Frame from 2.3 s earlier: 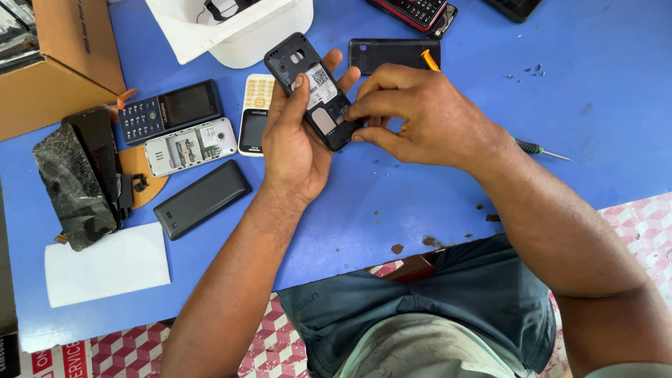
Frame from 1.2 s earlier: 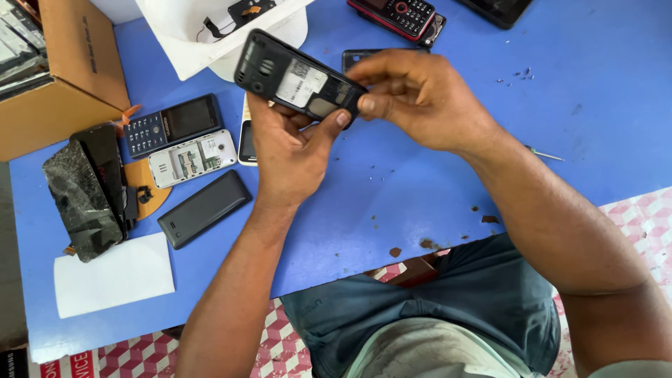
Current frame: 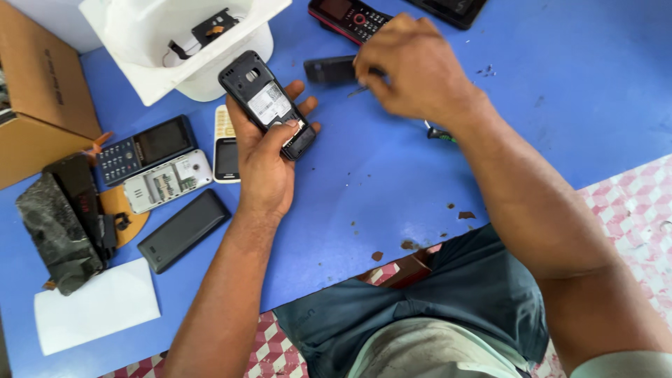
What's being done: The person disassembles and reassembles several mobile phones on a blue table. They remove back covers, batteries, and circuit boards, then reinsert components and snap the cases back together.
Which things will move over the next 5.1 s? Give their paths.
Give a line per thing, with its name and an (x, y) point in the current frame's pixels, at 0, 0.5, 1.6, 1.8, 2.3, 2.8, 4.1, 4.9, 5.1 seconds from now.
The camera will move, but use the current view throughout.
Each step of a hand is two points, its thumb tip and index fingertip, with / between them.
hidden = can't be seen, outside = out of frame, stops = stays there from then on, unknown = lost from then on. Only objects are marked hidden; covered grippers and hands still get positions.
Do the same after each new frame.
black keypad phone: (267, 104) (266, 113) (272, 116) (294, 107) (322, 104) (350, 95) outside (361, 0) (355, 6)
black phone back cover: (336, 70) (267, 122) (280, 116) (302, 109) (326, 114) (330, 110) hidden hidden hidden
orange screwdriver: (366, 80) (366, 80) (366, 80) (613, 93) (385, 83) (396, 62) hidden hidden hidden
left hand: (293, 129)/(243, 72) (290, 122)/(260, 86) (292, 115)/(254, 63) (309, 113)/(266, 54) (326, 129)/(290, 56) (334, 137)/(307, 61) (333, 132)/(316, 79) (273, 104)/(263, 81) (179, 102)/(170, 95)
right hand: (371, 76)/(369, 71) (312, 122)/(300, 93) (501, 19)/outside (574, 76)/(619, 24) (367, 88)/(361, 79) (377, 71)/(370, 43) (371, 41)/outside (376, 45)/outside (371, 44)/outside

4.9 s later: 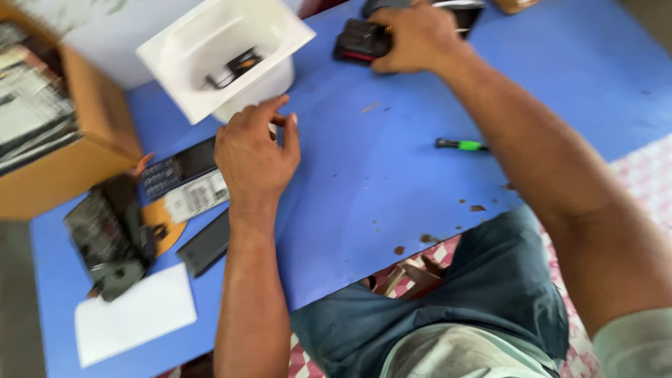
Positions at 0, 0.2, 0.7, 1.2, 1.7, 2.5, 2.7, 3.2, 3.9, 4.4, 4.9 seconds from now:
black keypad phone: (363, 37) (357, 43) hidden hidden hidden hidden (402, 55) hidden hidden hidden hidden
orange screwdriver: hidden hidden (389, 98) (405, 107) (412, 113) (409, 125) (400, 123) (400, 88) (388, 121) (399, 118) (387, 137)
dark grey phone with speaker slots: (207, 245) (207, 245) (207, 245) (235, 230) (224, 228) (319, 174) (352, 112) (341, 102) (338, 107) (321, 107) (312, 107)
left hand: (294, 119)/(286, 100) (216, 118)/(209, 111) (154, 176)/(158, 157) (252, 240)/(219, 223) (239, 232)/(210, 216) (319, 197)/(273, 151) (359, 144)/(302, 95) (351, 120)/(286, 79) (353, 117)/(314, 83) (327, 105)/(281, 75) (316, 105)/(271, 81)
right hand: (378, 72)/(375, 22) (373, 72)/(377, 35) (372, 114)/(362, 96) (383, 119)/(379, 105) (391, 126)/(386, 112) (389, 164)/(371, 124) (375, 148)/(370, 122) (382, 136)/(366, 97) (364, 126)/(348, 105) (370, 135)/(354, 113) (368, 120)/(343, 105)

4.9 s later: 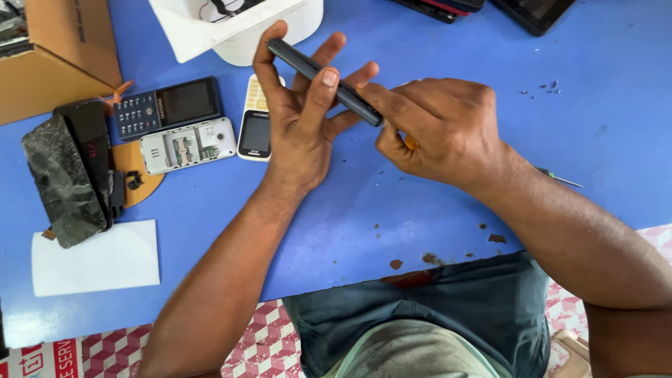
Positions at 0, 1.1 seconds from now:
orange screwdriver: (411, 142) (457, 87)
dark grey phone with speaker slots: (324, 82) (296, 67)
left hand: (332, 76)/(280, 24) (304, 58)/(237, 22)
right hand: (393, 109)/(366, 86) (434, 87)/(427, 76)

